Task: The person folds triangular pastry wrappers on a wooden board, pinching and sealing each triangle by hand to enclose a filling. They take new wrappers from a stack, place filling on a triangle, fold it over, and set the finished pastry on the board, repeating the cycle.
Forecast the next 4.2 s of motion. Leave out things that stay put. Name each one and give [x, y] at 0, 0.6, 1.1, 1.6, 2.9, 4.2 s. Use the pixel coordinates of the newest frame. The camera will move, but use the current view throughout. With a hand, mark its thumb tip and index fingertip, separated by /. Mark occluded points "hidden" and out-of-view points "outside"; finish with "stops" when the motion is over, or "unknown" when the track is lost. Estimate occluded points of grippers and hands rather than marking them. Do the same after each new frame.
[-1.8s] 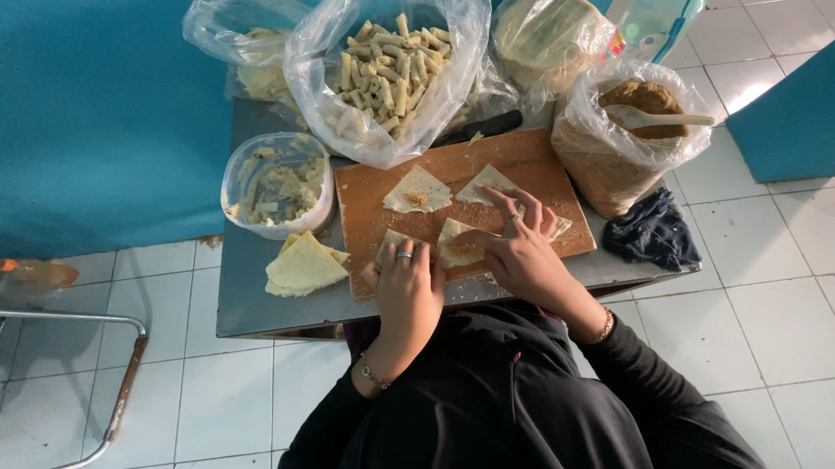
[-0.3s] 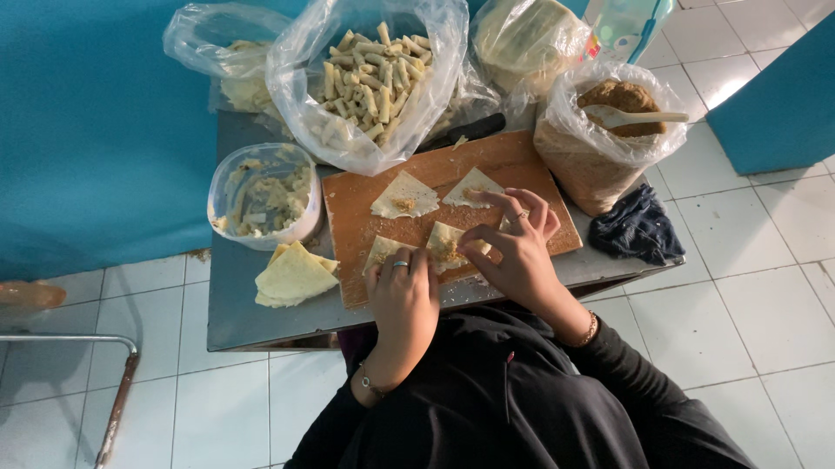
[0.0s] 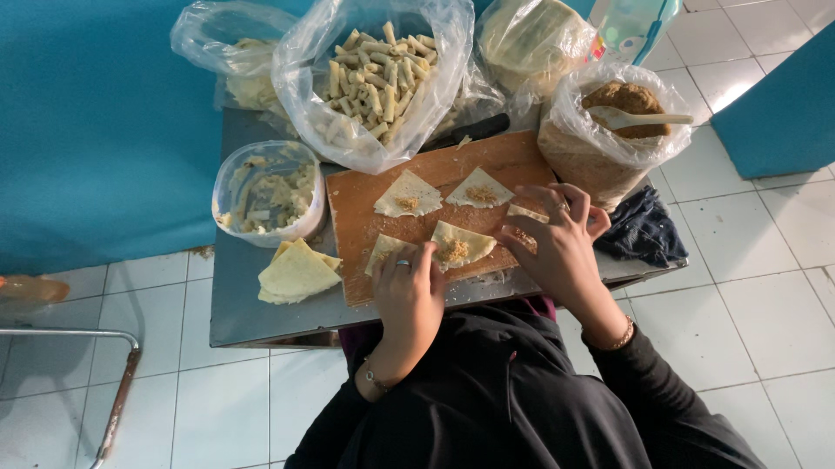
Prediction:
left hand: [431, 263]/[432, 244] [449, 255]/[451, 235] [448, 258]/[453, 223] [450, 258]/[447, 246] [456, 271]/[450, 254] [441, 269]/[443, 258]
right hand: [496, 242]/[502, 228] [481, 255]/[487, 239] [463, 254]/[464, 237] [481, 259]/[466, 244] [471, 254]/[466, 246] [475, 258]/[462, 251]

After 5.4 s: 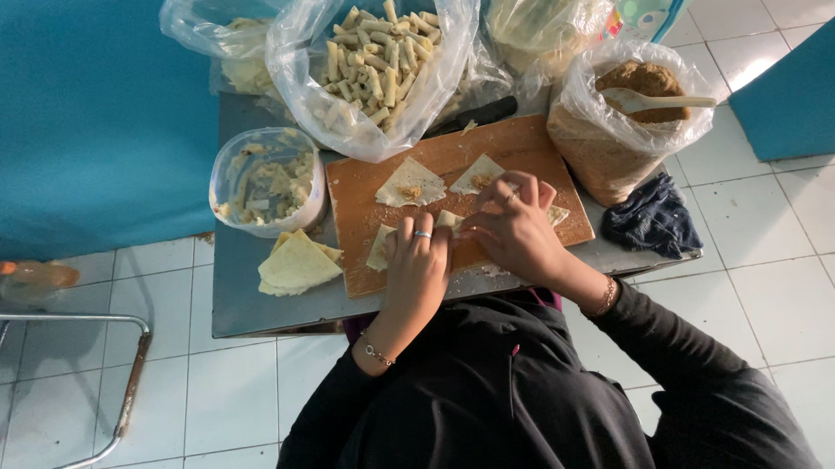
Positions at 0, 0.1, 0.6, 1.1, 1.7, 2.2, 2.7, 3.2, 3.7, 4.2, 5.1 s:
triangular pastry wrapper with filling: [450, 224] [451, 225] [447, 221] [451, 221] [446, 221] [444, 217] [438, 215] [433, 213] [428, 211] [445, 191] hidden
left hand: [444, 249]/[445, 231] [445, 243]/[445, 232] [458, 231]/[439, 230] [446, 239]/[447, 223] [446, 242]/[448, 227] [440, 237]/[442, 223] [435, 225]/[435, 211] [434, 222]/[434, 210] [392, 231]/[383, 214] [368, 242]/[361, 231] [387, 257]/[374, 261]
right hand: [471, 240]/[463, 230] [470, 239]/[465, 227] [468, 233]/[460, 228] [474, 239]/[454, 231] [460, 237]/[452, 223] [472, 229]/[447, 219] [461, 225]/[440, 210] [454, 218]/[442, 213] [450, 213]/[436, 206] [451, 187]/[440, 180] [442, 168]/[444, 164]

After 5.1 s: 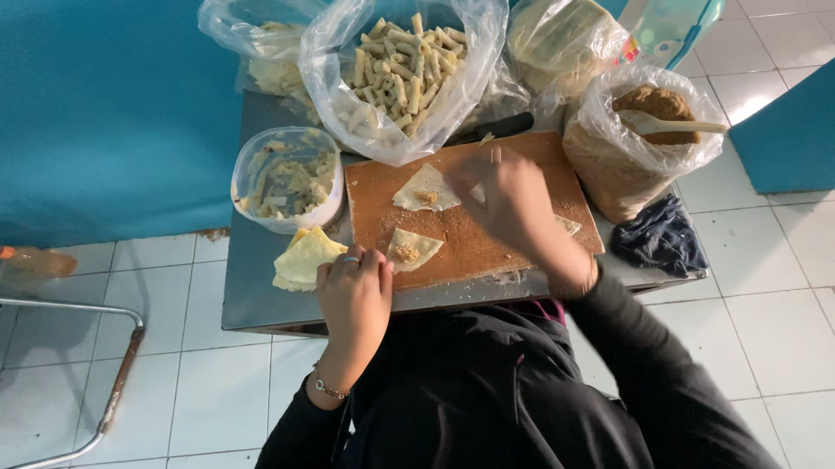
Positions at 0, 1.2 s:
left hand: [392, 263]/[380, 266] [402, 252]/[399, 246]
right hand: [453, 180]/[454, 175] [432, 253]/[432, 229]

